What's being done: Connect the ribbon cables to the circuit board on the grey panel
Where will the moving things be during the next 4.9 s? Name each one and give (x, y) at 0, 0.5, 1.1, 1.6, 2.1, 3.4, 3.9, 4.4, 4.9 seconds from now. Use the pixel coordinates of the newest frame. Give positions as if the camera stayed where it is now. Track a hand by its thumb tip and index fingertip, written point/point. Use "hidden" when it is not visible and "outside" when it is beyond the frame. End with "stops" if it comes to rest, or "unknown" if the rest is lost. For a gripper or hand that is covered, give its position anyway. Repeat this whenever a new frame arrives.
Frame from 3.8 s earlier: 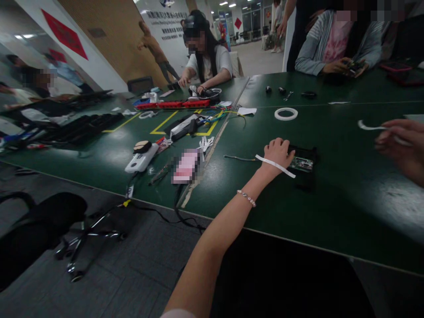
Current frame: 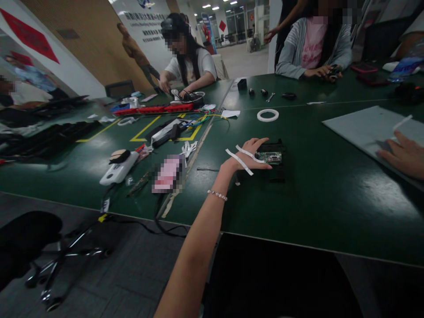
grey metal display panel: (383, 141) (360, 157) (327, 168) (315, 170) (321, 171) (297, 170) stops
circuit board on black bracket with cables: (270, 158) (274, 157) (266, 154) (271, 158) (276, 160) (295, 165) stops
long white tape strip: (240, 161) (240, 162) (234, 159) (239, 162) (243, 163) (265, 170) (270, 174) (276, 180) (271, 176)
white tape strip: (250, 155) (251, 154) (245, 151) (251, 155) (256, 157) (276, 163) (282, 166) (284, 168) (278, 162)
white tape strip: (403, 122) (339, 130) (300, 147) (365, 115) (410, 123) (378, 121) (347, 119) (318, 132) (304, 149)
left hand: (269, 168)/(269, 140) (272, 169)/(273, 134) (268, 165)/(266, 131) (270, 170)/(270, 137) (273, 172)/(274, 140) (296, 177)/(289, 148) (306, 173)/(301, 137) (311, 169)/(304, 135) (311, 161)/(304, 131)
right hand: (376, 154)/(386, 145) (333, 162)/(331, 146) (302, 187)/(291, 164) (333, 153)/(334, 134) (357, 148)/(368, 139) (338, 151)/(345, 137) (322, 157)/(320, 136) (304, 172)/(301, 154) (315, 162)/(310, 150)

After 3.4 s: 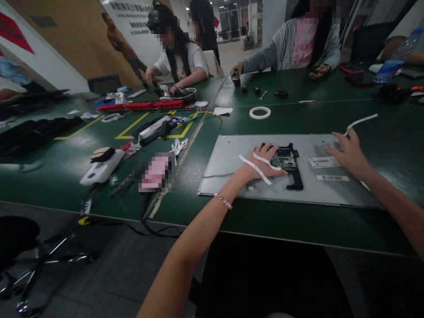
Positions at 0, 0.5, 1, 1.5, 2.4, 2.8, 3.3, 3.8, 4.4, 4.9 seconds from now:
long white tape strip: (256, 169) (259, 172) (266, 178) (260, 174) (254, 172) (240, 159) (227, 159) (230, 159) stops
white tape strip: (266, 162) (271, 164) (274, 166) (267, 159) (265, 163) (251, 150) (238, 150) stops
white tape strip: (361, 120) (332, 117) (305, 130) (292, 146) (292, 157) (275, 159) (260, 159) (262, 159) (262, 161) (259, 161)
left hand: (286, 175)/(279, 146) (294, 171)/(289, 135) (299, 166)/(292, 133) (299, 158)/(292, 129) (284, 152)/(285, 151) (264, 147)/(269, 145) (251, 150)/(254, 149) (259, 145)/(262, 149) (261, 156)/(257, 159) (255, 156)/(255, 158)
right hand: (325, 149)/(332, 135) (309, 155)/(307, 134) (292, 169)/(290, 151) (302, 160)/(298, 148) (300, 163)/(296, 160) (289, 171)/(278, 167) (265, 168)/(259, 164) (270, 168)/(265, 166) (272, 170)/(263, 170) (272, 171)/(264, 168)

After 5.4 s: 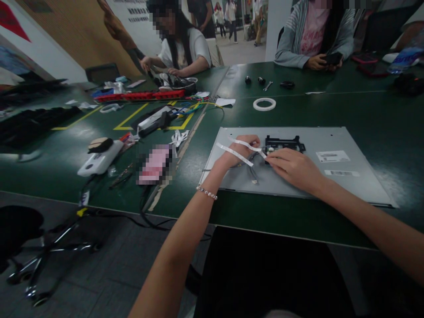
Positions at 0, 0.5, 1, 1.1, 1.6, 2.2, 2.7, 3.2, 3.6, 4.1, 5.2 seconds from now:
long white tape strip: (237, 155) (237, 157) (236, 157) (234, 155) (236, 155) (237, 155) (242, 157) (243, 159) (254, 171) (261, 175) (259, 168)
white tape strip: (246, 144) (247, 148) (246, 148) (245, 146) (246, 146) (247, 146) (252, 145) (276, 144) (307, 165) (299, 169) hidden
white tape strip: (263, 155) (264, 159) (263, 160) (262, 158) (257, 159) (257, 168) stops
left hand: (255, 147)/(257, 149) (258, 148)/(262, 148) (257, 147)/(260, 147) (254, 144)/(259, 143) (254, 146)/(259, 143) (252, 146)/(254, 145) (262, 138)/(262, 139) (262, 140)/(263, 140) (288, 157)/(298, 156) (290, 170)/(299, 174) (279, 151)/(282, 152)
right hand: (273, 166)/(267, 162) (274, 171)/(269, 170) (273, 172)/(268, 171) (271, 169)/(265, 168) (264, 170)/(258, 170) (262, 184)/(259, 183) (279, 152)/(273, 145) (296, 147)/(296, 144) (325, 166)/(325, 165) (312, 170)/(312, 166) (286, 184)/(278, 183)

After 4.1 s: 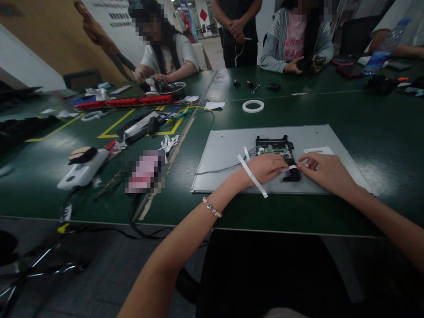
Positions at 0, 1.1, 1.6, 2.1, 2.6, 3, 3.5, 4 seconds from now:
long white tape strip: (252, 176) (249, 169) (283, 139) (289, 145) stops
left hand: (280, 169)/(289, 172) (268, 152)/(271, 152) (260, 141)/(266, 134) (280, 141)/(278, 144) (278, 143)/(282, 140) (278, 142)/(278, 139) (278, 144)/(279, 139) (273, 138)/(275, 130)
right hand: (301, 167)/(300, 164) (275, 183)/(268, 182) (298, 151)/(294, 148) (299, 149)/(295, 147) (297, 152)/(299, 147) (303, 151)/(300, 145) unknown

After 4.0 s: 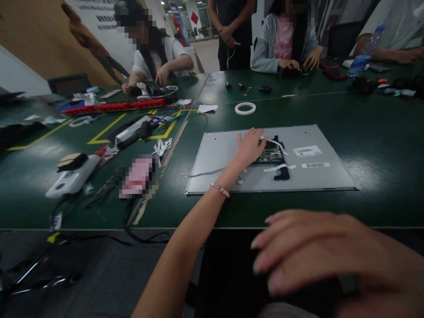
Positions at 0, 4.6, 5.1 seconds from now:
circuit board on black bracket with cables: (268, 154) (268, 154) (312, 131)
left hand: (264, 139)/(265, 132) (251, 146)/(251, 141) (251, 147)/(252, 141)

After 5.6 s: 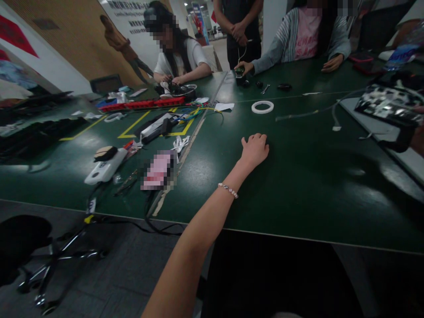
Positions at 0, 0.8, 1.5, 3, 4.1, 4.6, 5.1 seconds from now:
circuit board on black bracket with cables: (392, 108) (311, 157) (309, 158) stops
long white tape strip: (404, 89) (318, 137) (313, 141) (310, 144) stops
white tape strip: (398, 114) (398, 114) (398, 114) (398, 114) hidden hidden (274, 150)
left hand: (267, 145)/(268, 139) (296, 159)/(301, 141) (294, 166)/(297, 148) unknown
right hand: (409, 108)/(421, 89) (320, 147)/(323, 134) (325, 148)/(324, 141) (323, 152)/(314, 143) unknown

